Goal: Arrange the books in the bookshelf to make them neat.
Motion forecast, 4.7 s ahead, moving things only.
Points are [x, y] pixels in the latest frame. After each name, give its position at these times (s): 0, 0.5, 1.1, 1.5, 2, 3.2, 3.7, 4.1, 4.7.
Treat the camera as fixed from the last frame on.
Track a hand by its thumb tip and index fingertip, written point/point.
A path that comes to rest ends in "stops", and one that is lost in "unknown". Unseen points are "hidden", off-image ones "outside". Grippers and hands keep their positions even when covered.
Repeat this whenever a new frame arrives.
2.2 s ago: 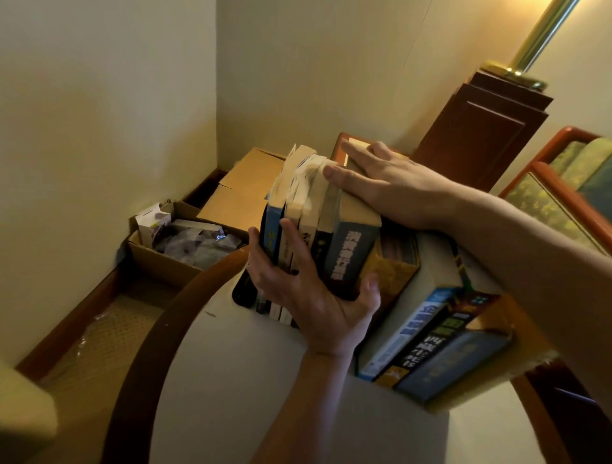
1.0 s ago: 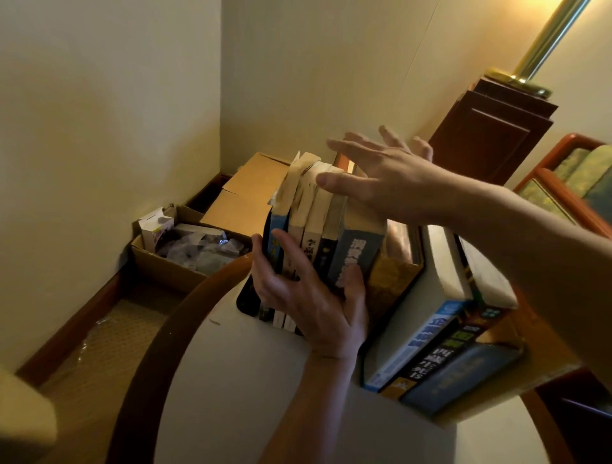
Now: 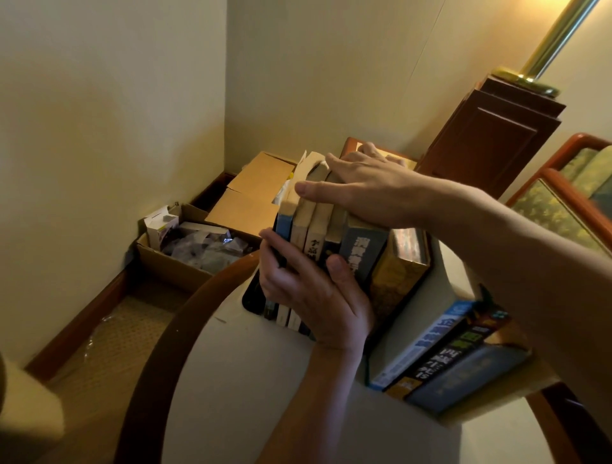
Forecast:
tall yellow paperback: [507, 383] [507, 383] [507, 383] [507, 383] [507, 383] [551, 300] [536, 292] [533, 288] [528, 286]
bunch of paperbacks with a thick blue-and-orange book: [327, 241] [327, 242] [326, 232] [337, 270] stops
left hand: [325, 252]/[265, 236] [324, 252]/[278, 221] [356, 235]/[286, 206] [343, 219]/[280, 166] [488, 222]/[494, 174] [495, 230]/[499, 201] [498, 229]/[500, 202] [495, 227]/[497, 202] [504, 229]/[509, 205]
right hand: [298, 189]/[325, 159] [289, 179]/[306, 153] [354, 181]/[367, 150] [464, 251]/[456, 187] [521, 440]/outside [454, 316]/[527, 335] [447, 300]/[525, 322] [446, 297]/[525, 316] [437, 305]/[522, 325]

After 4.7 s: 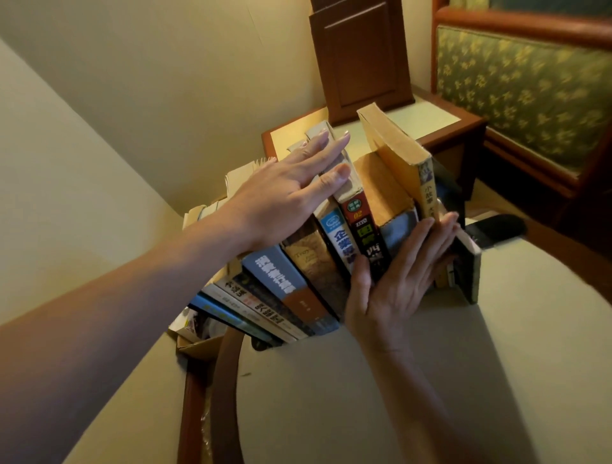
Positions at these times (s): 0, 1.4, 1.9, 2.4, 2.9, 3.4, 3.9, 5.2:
tall yellow paperback: [413, 182] [402, 156] [418, 177] [440, 192] [488, 177] outside [454, 4] [383, 191]
left hand: [345, 164]/[350, 130] [360, 163]/[343, 133] [363, 170]/[373, 196] [369, 176]/[356, 222] [389, 185]/[378, 194] [399, 186]/[402, 188] [398, 192]/[411, 194] [339, 155]/[338, 125]
right hand: [367, 249]/[436, 213] [403, 189]/[408, 120] [411, 178]/[399, 125] [427, 197]/[414, 124] [502, 147]/[491, 23] unknown

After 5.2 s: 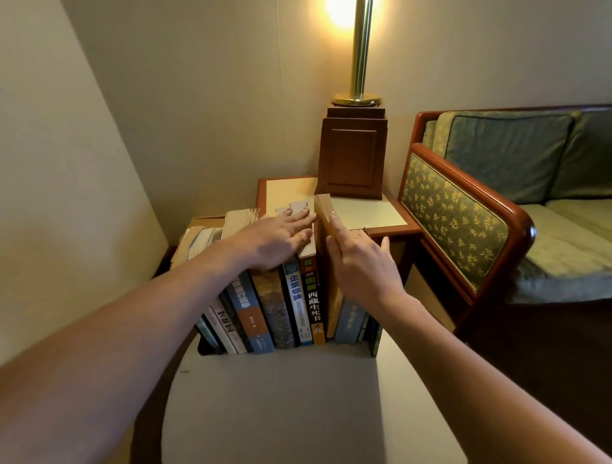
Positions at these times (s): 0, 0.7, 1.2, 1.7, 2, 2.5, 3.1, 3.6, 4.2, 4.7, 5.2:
tall yellow paperback: [329, 258] [325, 275] stops
thin white illustrated booklet: [376, 337] [376, 337] [369, 304] [365, 303] [366, 308] [366, 310] [365, 320] [361, 324] [359, 335] [357, 351] [276, 320]
bunch of paperbacks with a thick blue-and-orange book: [229, 301] [229, 301] [229, 301] [229, 301] [229, 301] [216, 304] [217, 314] [215, 316] [211, 317] [212, 319] [200, 320]
left hand: [311, 228]/[316, 208] [327, 237]/[322, 212] [329, 238]/[326, 210] [328, 236]/[325, 211] [310, 218]/[305, 198] [278, 245]/[273, 221] [268, 249]/[271, 232] stops
right hand: [330, 236]/[335, 205] [365, 274]/[367, 244] [357, 330]/[381, 291] [348, 326]/[378, 307] [357, 326]/[377, 303] [370, 319]/[370, 302] [370, 314]/[370, 300] [361, 308]/[368, 290] [365, 315]/[366, 292] [359, 345]/[357, 299] [309, 341]/[302, 293]

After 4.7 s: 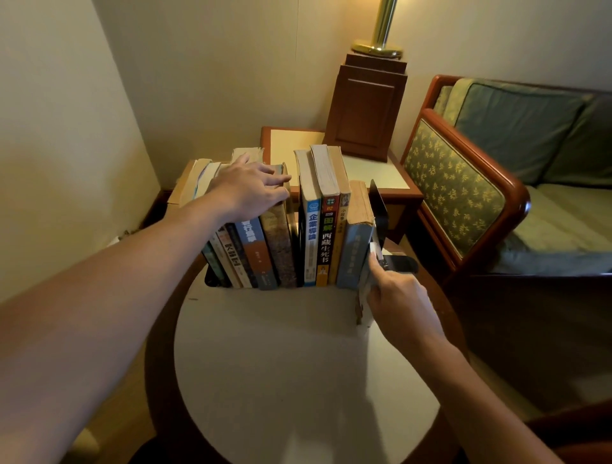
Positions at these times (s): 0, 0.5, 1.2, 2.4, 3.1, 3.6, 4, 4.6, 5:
thin white illustrated booklet: [368, 285] [311, 241] [290, 246] [294, 250] stops
small black book: [368, 268] [368, 268] [368, 268] [366, 269] [370, 274] [359, 300] [324, 257] [297, 235] [301, 237]
right hand: [368, 282]/[371, 241] [335, 266]/[336, 218] [291, 248]/[288, 214] [371, 264]/[379, 244] [377, 272]/[377, 249] [367, 322]/[365, 279] [339, 287]/[338, 249] [298, 259]/[302, 217] [309, 265]/[311, 224]

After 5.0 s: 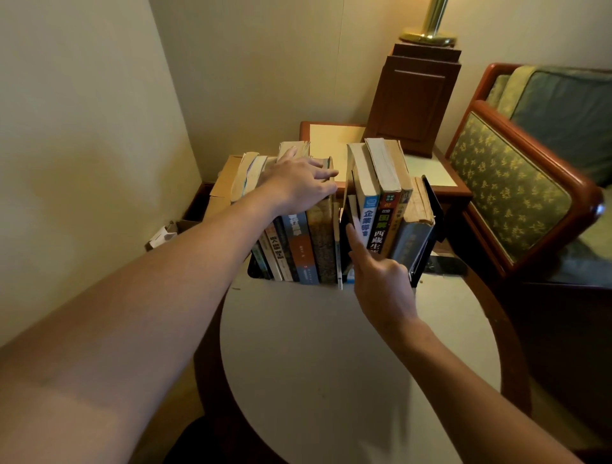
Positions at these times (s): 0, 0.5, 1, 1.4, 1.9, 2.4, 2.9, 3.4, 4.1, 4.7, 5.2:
small black book: [349, 232] [348, 233] [350, 237] [352, 234] [351, 231] [349, 241] [349, 237] [341, 242] stops
bunch of paperbacks with a thick blue-and-orange book: [284, 231] [284, 230] [285, 229] [286, 230] [290, 230] [295, 231] [295, 230] [293, 230] [285, 210] stops
left hand: [336, 180]/[336, 170] [336, 180]/[338, 170] [337, 181]/[339, 171] [338, 180]/[341, 170] [348, 183]/[351, 172] [354, 181]/[358, 170] [355, 181]/[360, 170] [331, 185]/[329, 168] [279, 212]/[231, 209] [290, 206]/[238, 213] [290, 209]/[240, 217]
right hand: [356, 262]/[361, 219] [355, 252]/[361, 210] [354, 253]/[351, 209] [352, 251]/[364, 222] [352, 253]/[358, 225] [348, 272]/[356, 235] [343, 257]/[349, 235] [378, 248]/[382, 209] [258, 168]/[262, 145] [251, 175]/[255, 151] [251, 172]/[252, 152]

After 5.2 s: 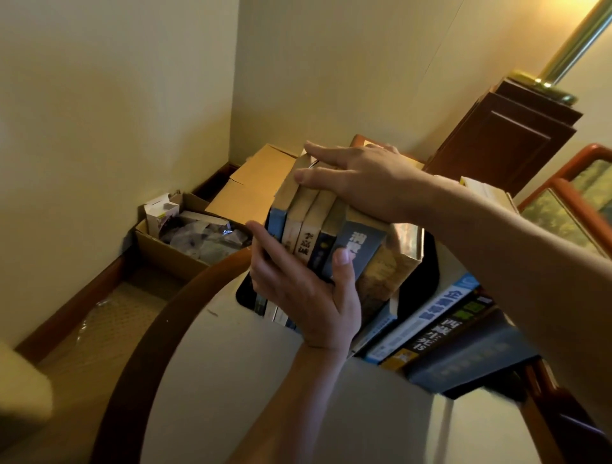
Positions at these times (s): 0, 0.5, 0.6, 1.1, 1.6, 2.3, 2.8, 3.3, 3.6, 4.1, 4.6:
bunch of paperbacks with a thick blue-and-orange book: [325, 242] [326, 239] [324, 238] [321, 238] [321, 237] [325, 257] stops
left hand: [334, 244]/[253, 225] [357, 249]/[265, 234] [355, 248]/[266, 235] [355, 252]/[265, 236] [355, 254]/[267, 238] [354, 243]/[293, 162] [515, 215]/[495, 181] [522, 234]/[513, 207] [515, 233]/[522, 208] [520, 232]/[528, 208] [518, 230]/[528, 209]
right hand: [294, 167]/[303, 140] [357, 167]/[367, 131] [354, 168]/[368, 132] [355, 168]/[367, 136] [371, 188]/[368, 149] [434, 458]/[424, 350] [449, 376]/[523, 365] [452, 324]/[486, 343] [438, 322]/[483, 341] [453, 322]/[482, 339] [453, 320]/[478, 333]

